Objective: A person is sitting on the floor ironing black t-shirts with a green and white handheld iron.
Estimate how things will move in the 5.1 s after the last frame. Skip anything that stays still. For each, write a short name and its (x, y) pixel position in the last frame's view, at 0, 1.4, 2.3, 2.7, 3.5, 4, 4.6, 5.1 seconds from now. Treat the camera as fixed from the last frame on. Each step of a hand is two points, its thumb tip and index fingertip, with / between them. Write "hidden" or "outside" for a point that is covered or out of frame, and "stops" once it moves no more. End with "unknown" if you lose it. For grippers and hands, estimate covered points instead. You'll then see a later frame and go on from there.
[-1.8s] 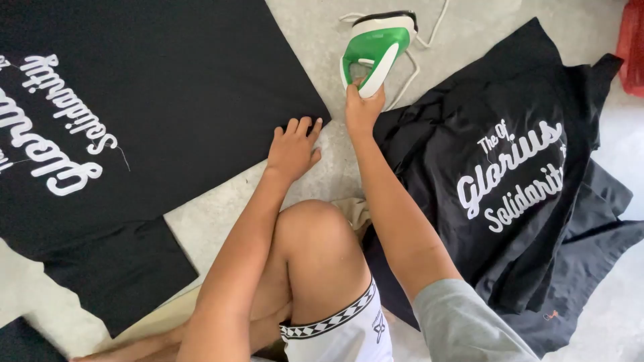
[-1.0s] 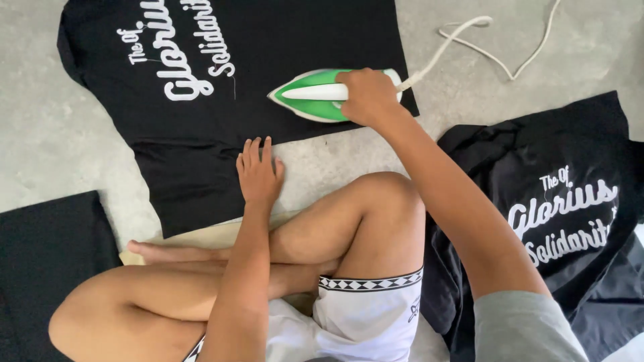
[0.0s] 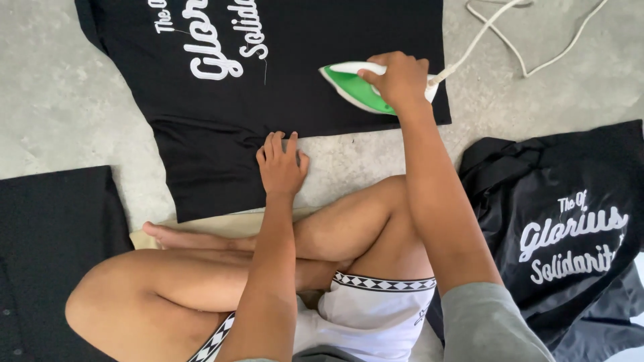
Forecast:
green and white iron: (377, 87) (388, 84) (372, 109) (364, 111) (392, 84) (343, 86) (378, 69) (355, 74)
right hand: (362, 75)/(373, 66) (376, 87)/(382, 62) (365, 114)/(367, 95) (352, 111)/(359, 96) (378, 67)/(391, 57) (330, 87)/(323, 57) (382, 62)/(386, 20) (354, 64)/(345, 32)

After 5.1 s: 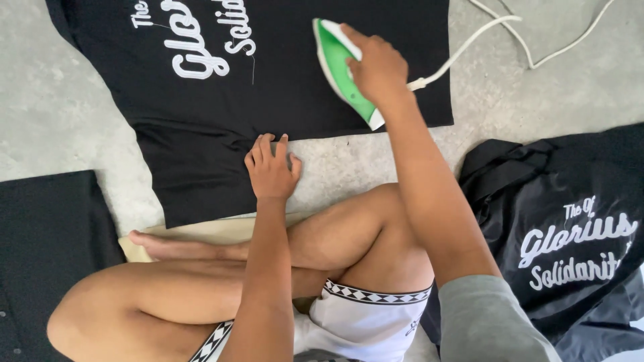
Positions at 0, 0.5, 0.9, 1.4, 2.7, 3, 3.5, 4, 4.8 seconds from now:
green and white iron: (355, 73) (378, 73) (329, 91) (414, 70) (413, 64) (416, 66) (411, 58) (411, 62) (396, 71)
right hand: (354, 62)/(346, 26) (380, 63)/(382, 25) (321, 78)/(314, 52) (422, 53)/(425, 27) (406, 49)/(401, 29) (408, 54)/(405, 34) (402, 49)/(399, 33) (397, 40)/(410, 34) (393, 77)/(395, 50)

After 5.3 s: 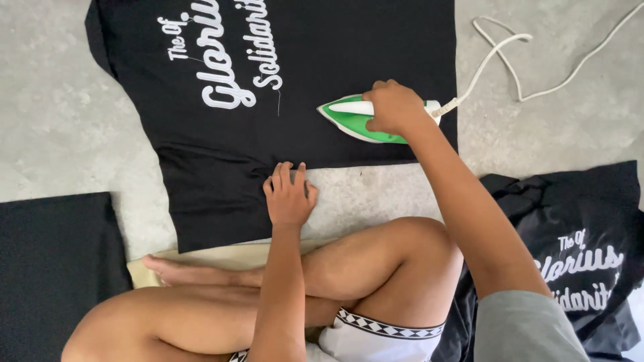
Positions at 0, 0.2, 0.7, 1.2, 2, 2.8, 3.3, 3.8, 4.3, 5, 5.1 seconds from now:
green and white iron: (377, 118) (367, 110) (357, 81) (351, 87) (347, 95) (336, 90) (326, 87) (322, 93) (333, 113) (426, 141) (428, 144)
right hand: (373, 124)/(370, 107) (352, 107)/(361, 94) (348, 73)/(358, 58) (339, 80)/(347, 64) (336, 99)/(339, 80) (321, 87)/(328, 68) (311, 80)/(319, 63) (308, 93)/(314, 75) (305, 106)/(328, 95) (409, 127)/(433, 128) (411, 135)/(434, 128)

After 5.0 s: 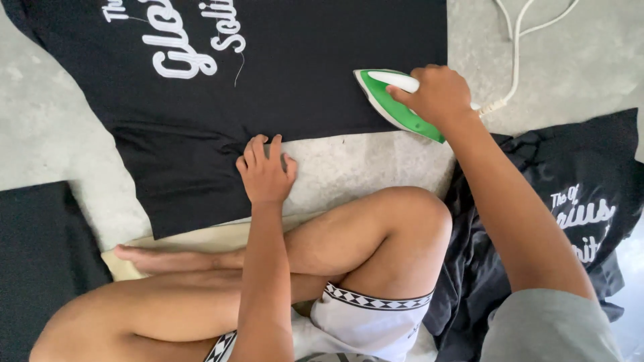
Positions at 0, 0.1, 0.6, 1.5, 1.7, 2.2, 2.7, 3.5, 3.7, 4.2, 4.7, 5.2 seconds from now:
green and white iron: (411, 104) (414, 107) (389, 124) (320, 103) (245, 80) (181, 79) (152, 68) (138, 48) (131, 56) (187, 52) (355, 101) (401, 114)
left hand: (285, 155)/(276, 136) (285, 156)/(278, 138) (285, 157)/(281, 141) (167, 137)/(157, 118) (163, 132)/(152, 123) (138, 123)/(136, 119) (120, 119)/(113, 123) (124, 122)/(130, 127) (120, 121)/(129, 126) (117, 121)/(125, 126) (113, 108)/(117, 111) (315, 151)/(312, 131)
right hand: (392, 88)/(418, 89) (395, 97)/(419, 90) (369, 123)/(384, 103) (300, 99)/(317, 83) (220, 80)/(238, 57) (145, 76)/(178, 58) (114, 72)/(144, 42) (87, 35)/(125, 12) (86, 47)/(119, 23) (140, 24)/(183, 14) (335, 75)/(371, 79) (383, 94)/(405, 92)

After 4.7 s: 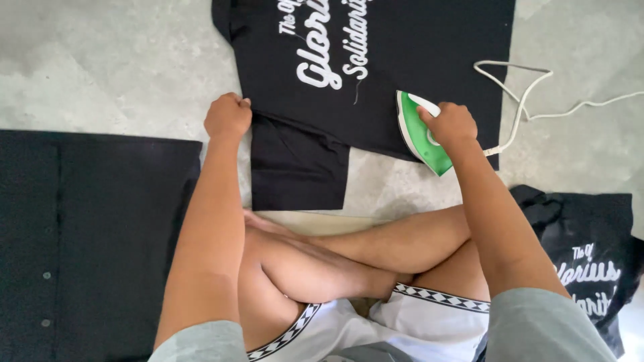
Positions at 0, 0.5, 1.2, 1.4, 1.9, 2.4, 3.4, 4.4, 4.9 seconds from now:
green and white iron: (428, 131) (455, 149) (478, 154) (470, 153) (454, 153) (469, 158) (461, 166) (482, 175) (482, 167)
left hand: (246, 102)/(241, 107) (395, 160)/(394, 146) (386, 170)/(387, 161) (386, 171)/(386, 164) (384, 171)/(385, 162) (387, 171)/(387, 164) (392, 177)/(393, 170) (390, 181)/(390, 172) (389, 181)/(389, 174)
right hand: (420, 108)/(440, 118) (446, 131)/(457, 135) (465, 146)/(474, 144) (455, 150)/(461, 145) (440, 147)/(446, 142) (454, 154)/(460, 148) (447, 158)/(454, 152) (462, 172)/(472, 164) (462, 164)/(471, 158)

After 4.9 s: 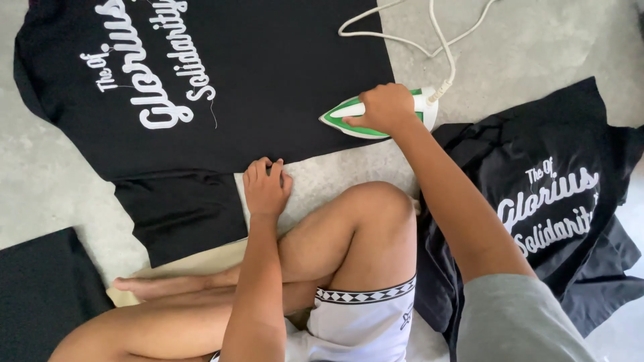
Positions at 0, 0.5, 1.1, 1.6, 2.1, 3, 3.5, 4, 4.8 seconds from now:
green and white iron: (378, 114) (373, 110) (368, 99) (370, 67) (366, 66) (327, 78) (322, 64) (309, 72) (305, 83)
right hand: (349, 122)/(367, 104) (342, 121)/(363, 103) (339, 107)/(360, 92) (339, 59)/(368, 55) (333, 63)/(362, 53) (315, 66)/(312, 48) (313, 44)/(321, 24) (297, 60)/(298, 39) (288, 76)/(305, 63)

